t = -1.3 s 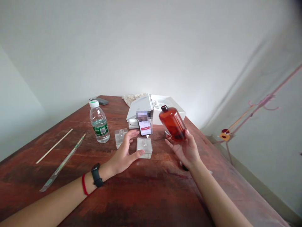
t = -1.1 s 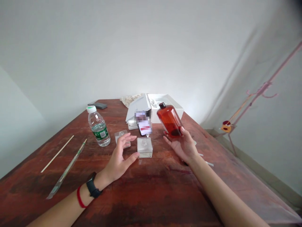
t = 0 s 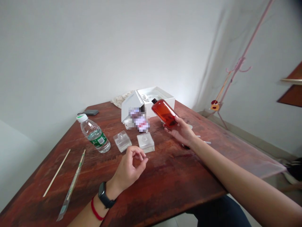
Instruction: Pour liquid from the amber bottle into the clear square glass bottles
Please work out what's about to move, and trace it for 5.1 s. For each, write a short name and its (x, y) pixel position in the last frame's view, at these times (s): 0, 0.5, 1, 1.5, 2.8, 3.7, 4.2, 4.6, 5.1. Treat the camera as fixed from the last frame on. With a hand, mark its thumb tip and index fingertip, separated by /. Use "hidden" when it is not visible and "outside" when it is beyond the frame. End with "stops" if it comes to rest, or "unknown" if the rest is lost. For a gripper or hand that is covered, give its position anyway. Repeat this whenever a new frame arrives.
amber bottle: (165, 112) (165, 112) (166, 111) (166, 111) (163, 112) (162, 113) (162, 114) (159, 117) (159, 118)
left hand: (145, 159)/(141, 155) (143, 158)/(140, 155) (140, 158)/(141, 155) (140, 157)/(141, 155) (140, 157)/(143, 157) (141, 155)/(143, 156) (137, 157)/(142, 159) (134, 160)/(142, 163) (138, 160)/(144, 163)
right hand: (173, 116)/(169, 116) (174, 115)/(169, 116) (174, 115)/(171, 115) (173, 115)/(169, 116) (170, 116)/(165, 118) (170, 117)/(165, 119) (168, 119)/(163, 121) (167, 121)/(162, 123) (168, 122)/(163, 124)

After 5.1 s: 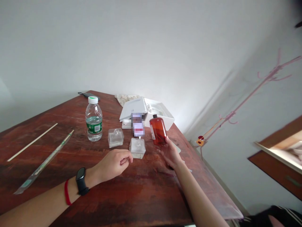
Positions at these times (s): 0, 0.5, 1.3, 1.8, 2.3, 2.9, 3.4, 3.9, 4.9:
amber bottle: (158, 130) (158, 130) (160, 129) (164, 137) (149, 150) (137, 161) (121, 146) (119, 142) (123, 145)
left hand: (126, 160)/(130, 166) (134, 163)/(134, 166) (129, 155)/(137, 155) (132, 154)/(136, 151) (134, 175)/(137, 142) (136, 182)/(140, 144) (122, 146)/(125, 130) (118, 138)/(121, 127) (125, 144)/(126, 132)
right hand: (165, 137)/(159, 137) (165, 137)/(159, 137) (163, 138)/(159, 137) (167, 153)/(157, 139) (151, 171)/(144, 150) (142, 184)/(134, 156) (144, 156)/(147, 139) (138, 162)/(142, 139) (136, 158)/(140, 142)

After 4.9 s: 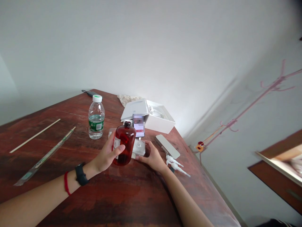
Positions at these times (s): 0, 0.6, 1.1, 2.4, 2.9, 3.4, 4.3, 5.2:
amber bottle: (124, 144) (128, 148) (131, 150) (138, 163) (137, 165) (136, 163) (134, 153) (133, 151)
clear square glass bottle: (139, 149) (147, 145) (158, 141) (163, 142) (155, 141) (152, 140) (158, 139) (162, 139)
left hand: (126, 143)/(127, 132) (131, 151)/(131, 135) (132, 155)/(130, 137) (135, 170)/(144, 150) (134, 173)/(145, 152) (134, 171)/(145, 149) (135, 158)/(136, 143) (136, 162)/(135, 142)
right hand: (135, 159)/(140, 143) (145, 152)/(150, 140) (156, 146)/(161, 135) (155, 149)/(154, 137) (151, 151)/(152, 137) (149, 154)/(150, 140) (159, 147)/(159, 134) (167, 143)/(162, 135)

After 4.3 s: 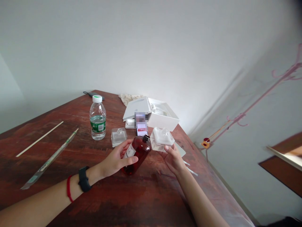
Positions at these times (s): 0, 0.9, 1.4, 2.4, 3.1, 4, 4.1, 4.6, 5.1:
clear square glass bottle: (162, 139) (166, 139) (166, 139) (165, 139) (162, 140) (158, 143) (158, 143) (159, 144) (161, 146)
left hand: (138, 159)/(140, 143) (140, 162)/(138, 142) (140, 156)/(138, 139) (137, 154)/(137, 140) (136, 167)/(138, 143) (135, 156)/(138, 143) (135, 156)/(139, 143) (137, 156)/(137, 139) (137, 158)/(137, 139)
right hand: (163, 146)/(163, 133) (171, 142)/(166, 134) (173, 141)/(167, 133) (171, 141)/(165, 135) (169, 142)/(163, 133) (163, 148)/(159, 135) (163, 149)/(159, 136) (163, 150)/(160, 136) (164, 152)/(161, 136)

